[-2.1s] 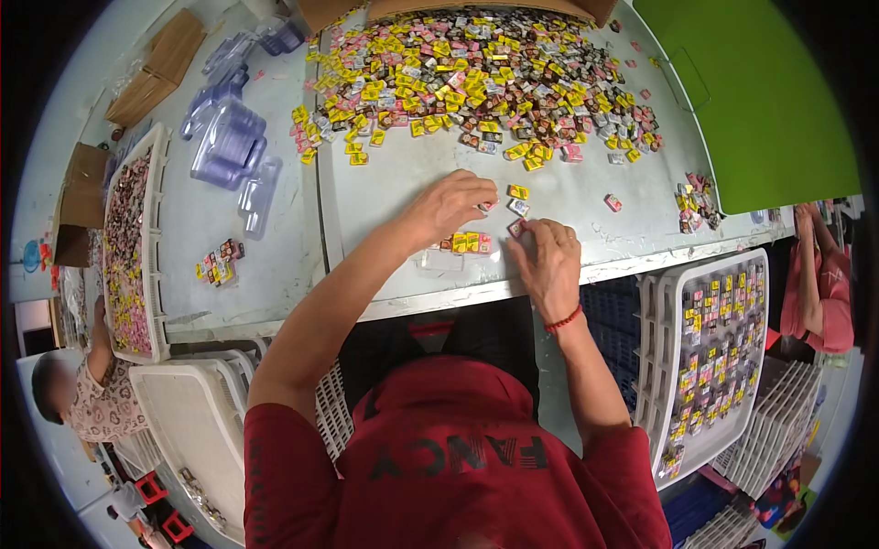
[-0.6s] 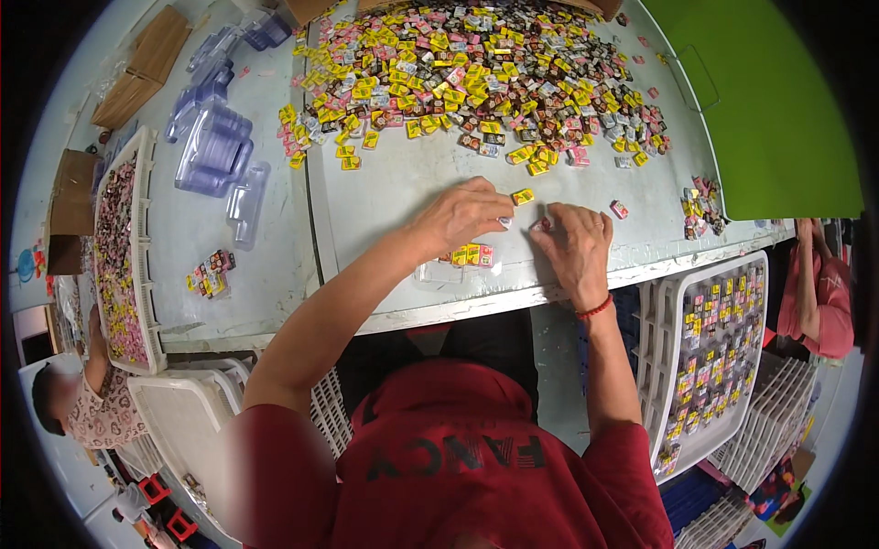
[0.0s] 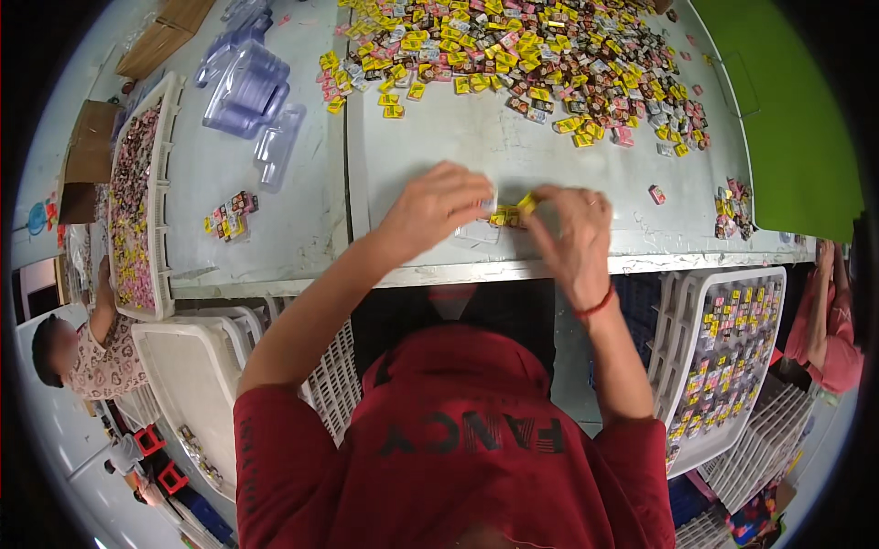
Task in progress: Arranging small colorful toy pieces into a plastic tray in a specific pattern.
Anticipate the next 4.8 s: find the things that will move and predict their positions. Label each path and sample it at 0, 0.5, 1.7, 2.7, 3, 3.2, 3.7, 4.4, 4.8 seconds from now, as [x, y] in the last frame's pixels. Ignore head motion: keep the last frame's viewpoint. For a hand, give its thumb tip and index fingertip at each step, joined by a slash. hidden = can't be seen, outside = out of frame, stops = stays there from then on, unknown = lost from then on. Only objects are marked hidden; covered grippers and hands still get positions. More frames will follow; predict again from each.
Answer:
clear plastic tray with toy pieces: [496, 220] [496, 220] [496, 220] [476, 202] [319, 187] [236, 204] [229, 215] [229, 215] [236, 206]
white toy piece: [489, 205] [487, 226] [485, 228] hidden hidden hidden hidden hidden hidden
left hand: [483, 214]/[485, 196] [476, 242]/[478, 227] [471, 242]/[472, 228] [430, 195]/[427, 181] [278, 206]/[281, 196] [207, 223]/[215, 217] [207, 235]/[207, 233] [268, 217]/[217, 224] [269, 208]/[209, 228]
right hand: [530, 213]/[538, 193] [502, 243]/[503, 229] [498, 249]/[499, 227] [530, 211]/[535, 201] [381, 175]/[385, 162] [274, 171]/[278, 158] [284, 196]/[288, 177] [365, 243]/[365, 232] [365, 244]/[363, 232]

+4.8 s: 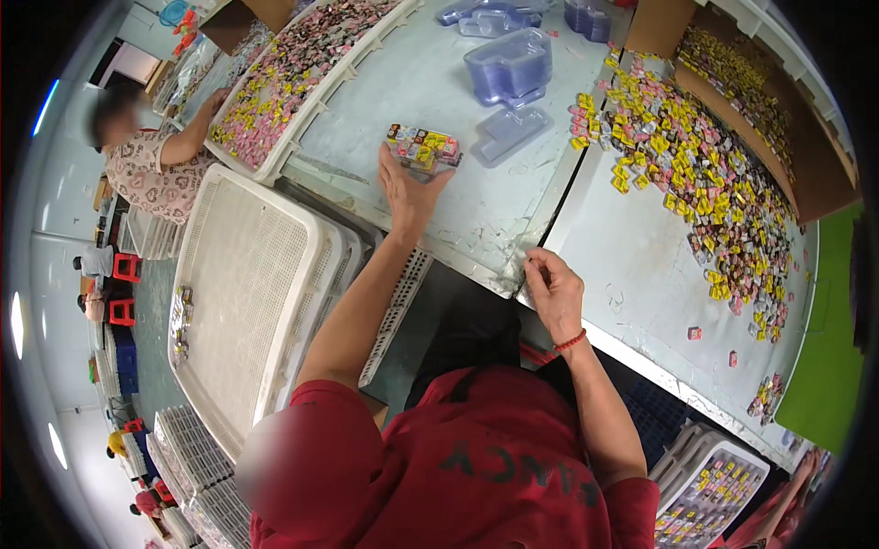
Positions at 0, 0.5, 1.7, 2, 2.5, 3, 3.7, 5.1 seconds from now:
left hand: [447, 173]/[378, 146] [372, 157]/[387, 158] [486, 151]/[479, 143] [521, 157]/[512, 154] [498, 140]/[497, 139] [500, 131]/[488, 139] [626, 282]/[629, 274] [630, 278]/[639, 264]
right hand: [527, 266]/[530, 255] [426, 163]/[424, 110] [448, 240]/[440, 188] [515, 304]/[523, 268] [518, 311]/[527, 282] [516, 311]/[524, 281] [674, 254]/[684, 230] [640, 312]/[648, 293]

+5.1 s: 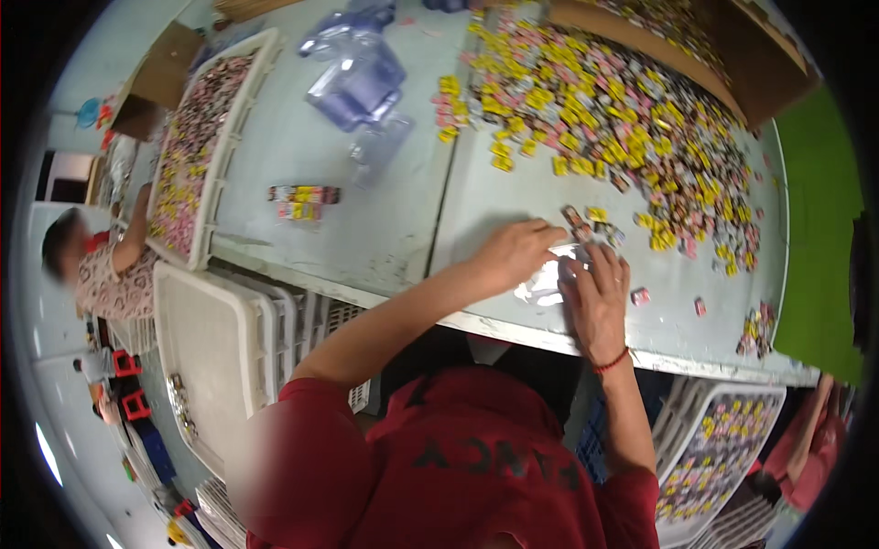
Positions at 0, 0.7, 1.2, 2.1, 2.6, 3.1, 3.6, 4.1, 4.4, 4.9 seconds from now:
clear plastic blister tray: [549, 274] [565, 262] [565, 261] [529, 279] stops
thin stack of empty clear trays: [379, 148] [412, 150] [385, 153] [390, 160] stops
brown toy piece: [582, 232] [582, 232] [582, 232] [582, 232] [555, 187] [560, 184] [572, 211] [567, 212] stops
brown toy piece: [571, 215] [571, 215] [571, 215] [571, 215] [571, 215] [581, 182] [595, 212] stops
yellow toy piece: [596, 214] [596, 214] [596, 214] [596, 214] [596, 214] [596, 214] [596, 214] [592, 206] [590, 202] [572, 202]
black toy piece: [604, 229] [604, 229] [604, 229] [604, 229] [604, 229] [602, 217] [595, 218] [592, 219] [596, 215] [623, 207]
left hand: [548, 252]/[555, 234] [435, 167]/[422, 143] [416, 142]/[398, 126] [521, 234]/[529, 211] [533, 192]/[536, 179] [550, 201]/[558, 176] [568, 227]/[582, 204] [590, 208]/[600, 196] [585, 201]/[594, 191] [579, 189]/[584, 177]
right hand: [570, 285]/[571, 263] [523, 298]/[547, 266] [540, 299]/[533, 285] [605, 275]/[606, 255] [601, 239]/[616, 223] [604, 233]/[614, 212] [601, 242]/[614, 209] [607, 243]/[619, 212] [598, 223]/[604, 207] [619, 214]/[627, 204]

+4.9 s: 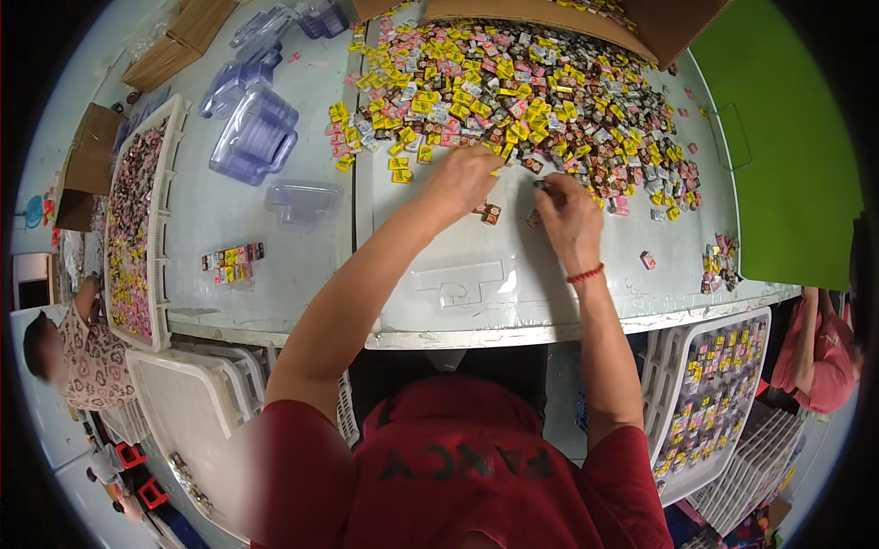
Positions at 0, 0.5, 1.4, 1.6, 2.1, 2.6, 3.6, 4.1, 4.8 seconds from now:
brown toy piece: [479, 209] [481, 204] [493, 213] [493, 213] [493, 213] [497, 214] [494, 227] [475, 246] [449, 270]
brown toy piece: [490, 214] [490, 214] [490, 214] [490, 214] [490, 214] [510, 217] [503, 232] [457, 271] [462, 267]
yellow toy piece: [484, 197] [468, 202] [479, 215] [479, 215] [479, 215] [482, 215] [481, 227] [462, 249] [435, 279]
black toy piece: [541, 185] [542, 217] hidden hidden [531, 212] [535, 212] hidden hidden hidden
white toy piece: [533, 217] [529, 213] hidden hidden [519, 211] [522, 212] [518, 229] [473, 269] hidden
pink toy piece: hidden hidden hidden hidden [446, 209] [469, 221] hidden hidden hidden
left hand: [492, 180]/[495, 167] [476, 224]/[478, 186] [453, 146]/[451, 139] [446, 154]/[446, 140] [444, 204]/[443, 196] [474, 235]/[477, 197] [484, 237]/[492, 217] [446, 281]/[445, 267] [454, 306]/[440, 246]
right hand: [539, 193]/[545, 182] [537, 224]/[552, 206] [493, 158]/[492, 148] [485, 140]/[485, 132] [545, 183]/[545, 169] [538, 231]/[541, 192] [518, 237]/[517, 214] [478, 278]/[475, 256] [467, 308]/[480, 270]

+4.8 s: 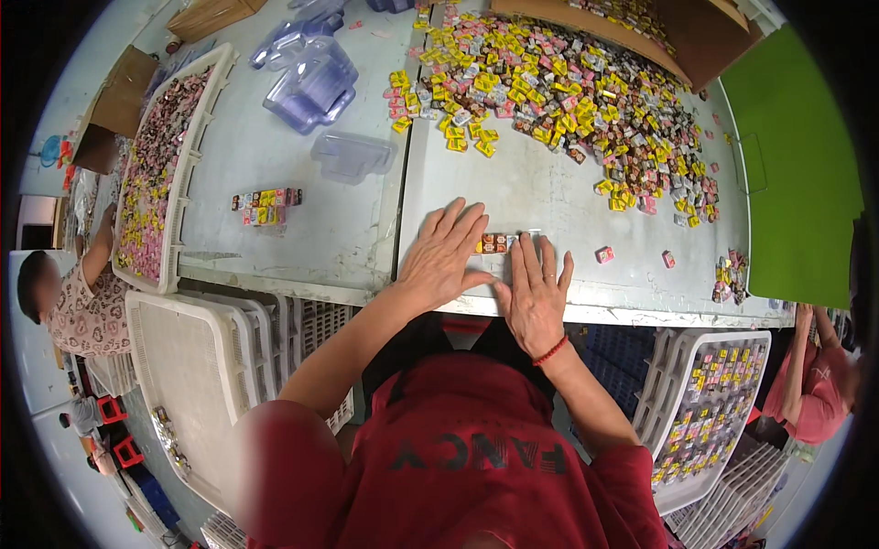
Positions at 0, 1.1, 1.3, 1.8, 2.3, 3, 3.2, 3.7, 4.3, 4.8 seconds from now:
left hand: [485, 278]/[481, 218] [514, 282]/[524, 228] [514, 281]/[522, 229] [509, 283]/[524, 234] [499, 279]/[517, 232] [511, 277]/[527, 226] [567, 255]/[585, 239] [589, 264]/[604, 253] [593, 270]/[601, 261] [572, 314]/[577, 307]
right hand: [499, 281]/[517, 244] [541, 249]/[546, 240] [537, 243]/[542, 236] [537, 248]/[539, 238] [528, 249]/[534, 235] [566, 267]/[576, 248] [644, 253]/[651, 244] [674, 225]/[685, 221] [682, 219]/[693, 215] [692, 213]/[697, 208]

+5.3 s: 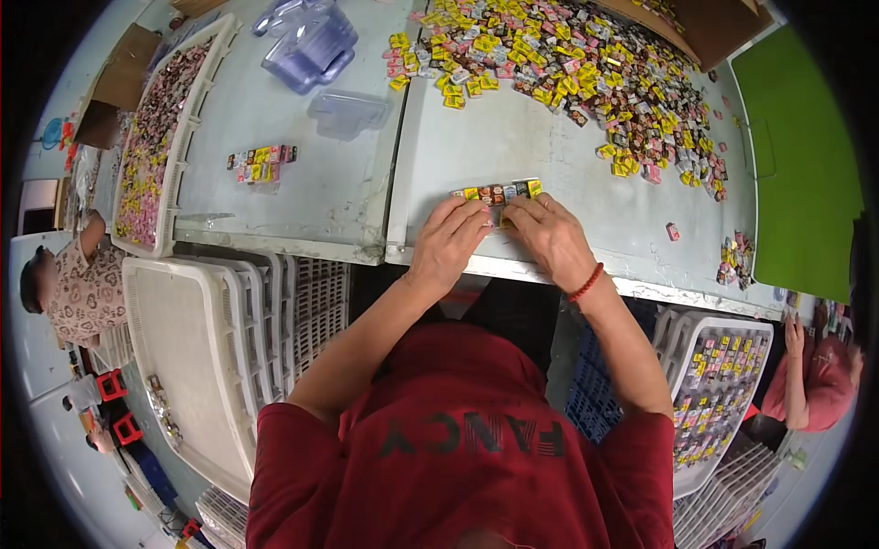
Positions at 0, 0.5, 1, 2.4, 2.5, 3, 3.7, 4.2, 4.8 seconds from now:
clear plastic blister tray: [497, 199] [497, 199] [497, 199] [419, 181] [322, 157] [270, 159] [267, 162] [269, 162] [170, 228]
yellow toy piece: [534, 187] [534, 187] [534, 187] [459, 176] [357, 155] [290, 149] hidden hidden hidden
left hand: [485, 229]/[484, 214] [491, 227]/[488, 217] [487, 227]/[484, 220] [374, 160]/[373, 134] [284, 139]/[282, 120] [243, 149]/[234, 141] [249, 172]/[269, 171] [269, 157]/[288, 163] [164, 238]/[177, 226]
right hand: [517, 230]/[511, 212] [510, 227]/[504, 209] [516, 225]/[514, 206] [489, 172]/[489, 172] [383, 152]/[385, 154] [301, 143]/[309, 141] [262, 146]/[293, 142] [268, 144]/[290, 143] [186, 186]/[195, 166]

